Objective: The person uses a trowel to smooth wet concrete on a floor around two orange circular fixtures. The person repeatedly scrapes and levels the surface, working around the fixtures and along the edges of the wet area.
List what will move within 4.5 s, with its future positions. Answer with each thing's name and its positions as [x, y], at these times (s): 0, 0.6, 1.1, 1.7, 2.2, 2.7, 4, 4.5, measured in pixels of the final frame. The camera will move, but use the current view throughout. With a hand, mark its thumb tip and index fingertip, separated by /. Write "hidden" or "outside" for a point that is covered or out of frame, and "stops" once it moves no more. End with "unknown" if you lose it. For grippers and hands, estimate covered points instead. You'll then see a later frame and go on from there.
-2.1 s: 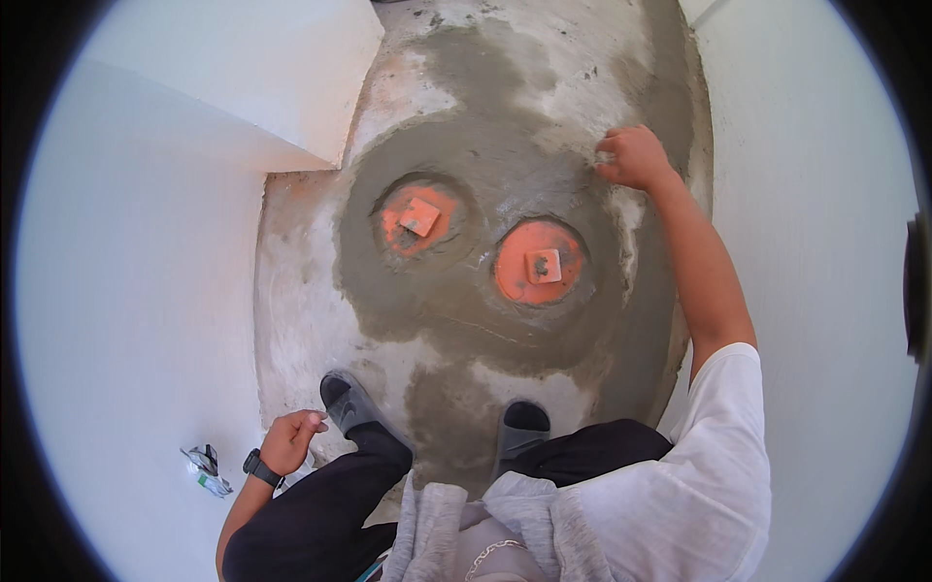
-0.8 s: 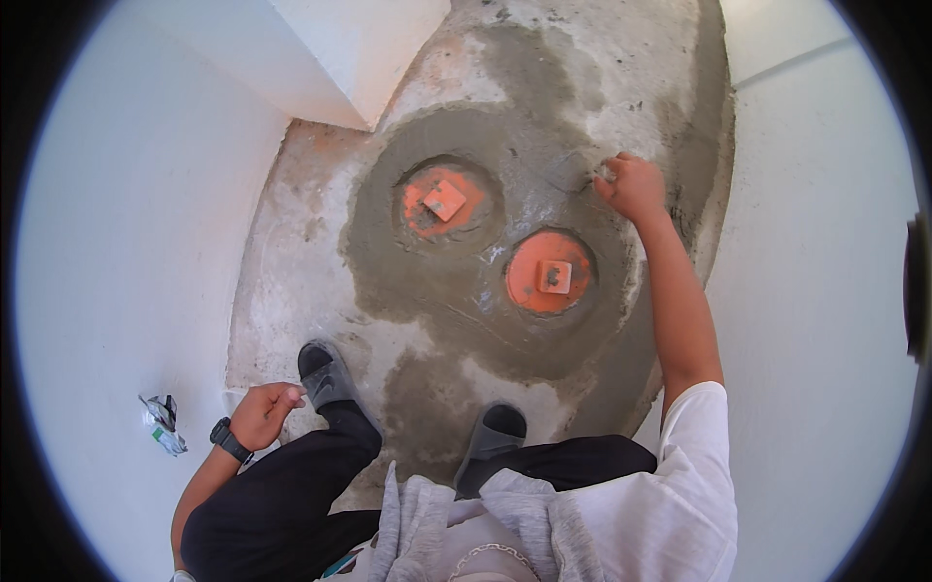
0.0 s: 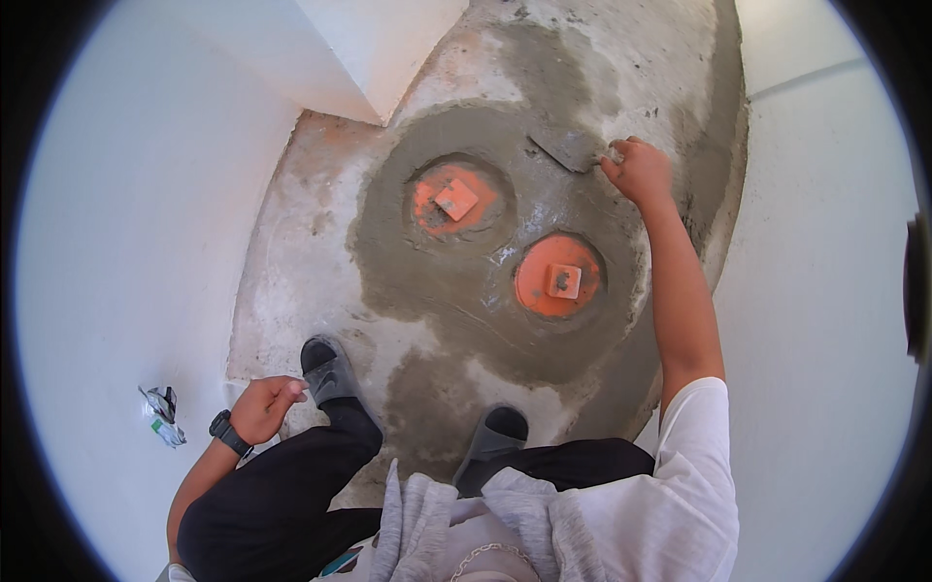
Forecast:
pointed trowel with pale handle: [578, 153] [566, 137] [536, 141] [586, 167] [600, 172] [630, 174] [609, 229] [643, 210]
right hand: [601, 161]/[611, 150] [587, 146]/[600, 139] [557, 145]/[571, 136] [607, 170]/[621, 169] [616, 178]/[631, 181] [641, 186]/[655, 193] [636, 244]/[645, 231] [663, 227]/[674, 218]

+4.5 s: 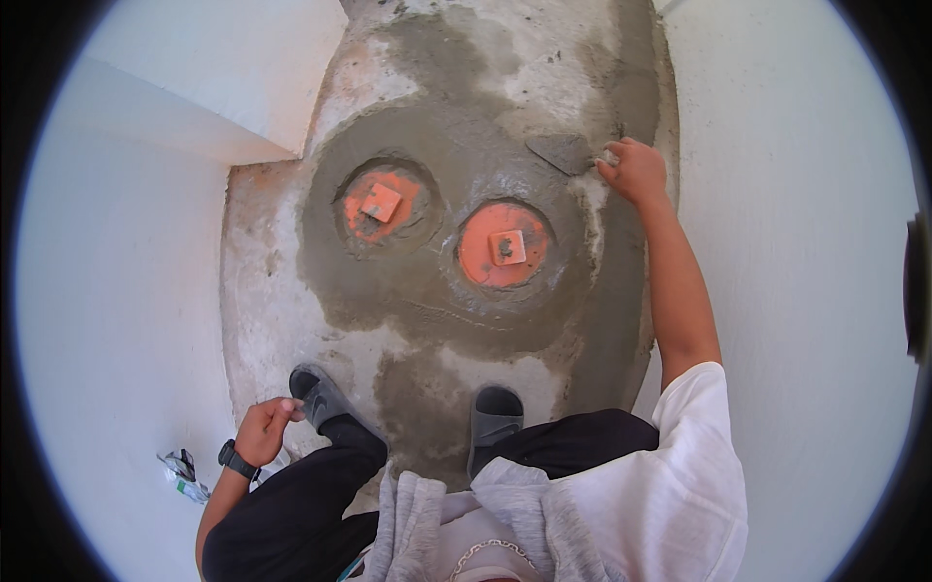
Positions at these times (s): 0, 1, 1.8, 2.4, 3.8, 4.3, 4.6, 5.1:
pointed trowel with pale handle: [572, 156] [592, 172] [445, 262] [470, 223] [486, 200] [475, 194] [478, 180] [504, 172]
right hand: [597, 166]/[607, 153] [611, 187]/[626, 175] [481, 265]/[483, 243] [502, 235]/[507, 214] [528, 199]/[518, 199] [519, 190]/[508, 191] [530, 173]/[515, 172] [558, 183]/[543, 170]

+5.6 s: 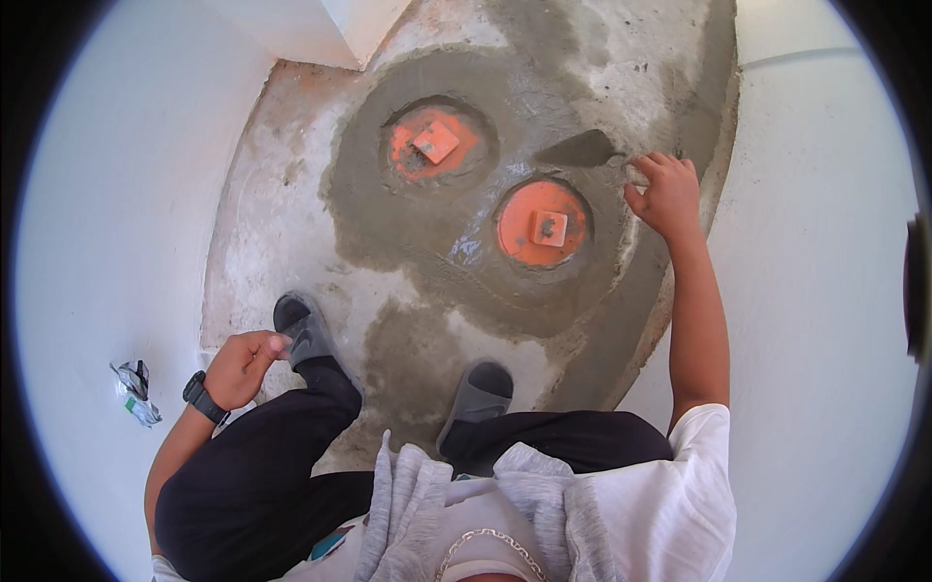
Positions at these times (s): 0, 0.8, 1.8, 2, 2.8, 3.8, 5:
pointed trowel with pale handle: [590, 150] [528, 179] [536, 173] [547, 164] [664, 230] [710, 190] [705, 169]
left hand: [277, 338]/[285, 348] [274, 339]/[285, 349] [272, 339]/[283, 350] [273, 339]/[283, 350] [279, 330]/[282, 334] [282, 311]/[277, 306] [278, 311]/[273, 312]
right hand: [633, 187]/[634, 166] [572, 190]/[568, 168] [578, 183]/[577, 162] [587, 176]/[586, 152] [673, 256]/[679, 264] [706, 202]/[709, 215] [721, 186]/[732, 193]

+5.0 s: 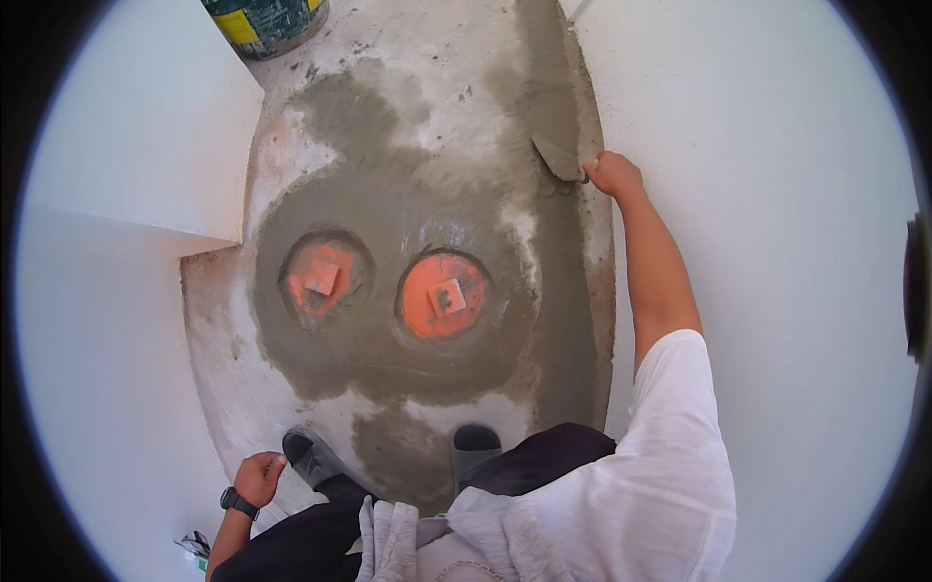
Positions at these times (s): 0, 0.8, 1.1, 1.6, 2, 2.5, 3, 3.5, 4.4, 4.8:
pointed trowel with pale handle: [564, 162] [567, 223] [567, 260] [563, 226] [574, 294] [551, 228] [526, 140] [537, 202] [550, 286] [549, 243]
left hand: [282, 460]/[281, 463] [278, 435]/[279, 444] [280, 431]/[281, 440] [276, 440]/[279, 447] [269, 427]/[273, 430] [354, 147]/[333, 135] [326, 167]/[296, 141] [326, 164]/[300, 141] stops
right hand: [585, 165]/[601, 163] [592, 230]/[605, 234] [588, 274]/[601, 277] [582, 241]/[597, 246] [589, 306]/[603, 309] [550, 231]/[543, 258] [509, 132]/[497, 139] [520, 199]/[503, 206] [542, 291]/[523, 289] [545, 254]/[526, 253]

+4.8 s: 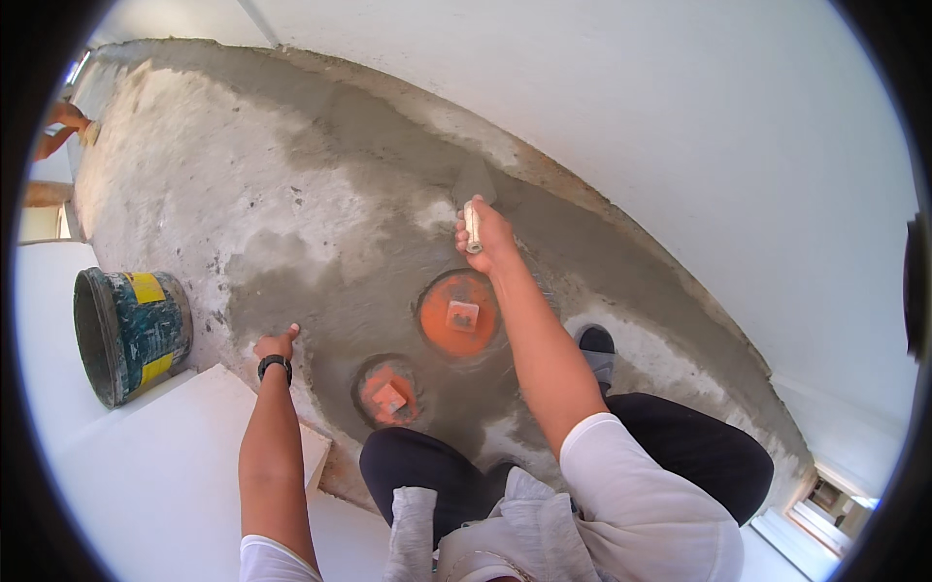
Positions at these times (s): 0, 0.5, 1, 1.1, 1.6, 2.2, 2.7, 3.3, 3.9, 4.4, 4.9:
pointed trowel with pale handle: [475, 189] [533, 229] [497, 213] [493, 208] [438, 189] [445, 181] [458, 180] [383, 155] [399, 142] [412, 172] [367, 193]
right hand: [482, 199]/[470, 215] [526, 241]/[523, 256] [492, 217]/[487, 235] [486, 214]/[479, 232] [426, 191]/[423, 208] [435, 186]/[429, 207] [451, 185]/[449, 204] [372, 161]/[367, 188] [386, 153]/[384, 180] [401, 182]/[395, 207] [355, 208]/[369, 236]

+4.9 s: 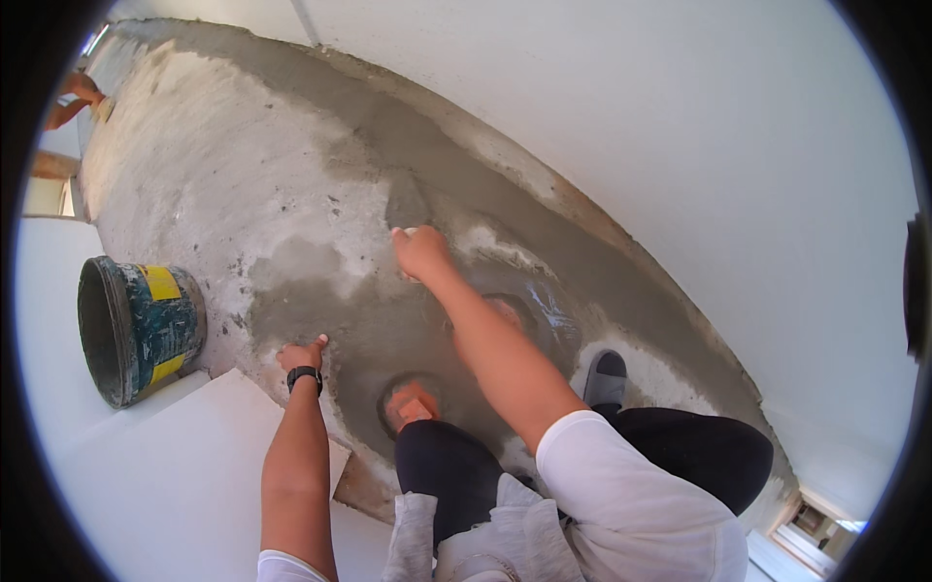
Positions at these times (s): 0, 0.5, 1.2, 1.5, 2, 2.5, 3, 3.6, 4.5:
pointed trowel with pale handle: [408, 211] [521, 236] [519, 226] [473, 252] [475, 228] [514, 235] [456, 182] [349, 196] [734, 342]
left hand: [323, 340]/[292, 348] [320, 334]/[291, 351] [323, 336]/[293, 349] [323, 337]/[295, 348] [321, 336]/[292, 349] [324, 338]/[294, 349] [330, 337]/[291, 349] [329, 339]/[293, 351] [291, 332]/[265, 337]
right hand: [396, 225]/[405, 253] [516, 249]/[523, 270] [518, 252]/[537, 252] [491, 264]/[508, 262] [487, 250]/[501, 252] [504, 241]/[496, 260] [435, 196]/[430, 210] [354, 218]/[364, 238] [749, 355]/[759, 367]

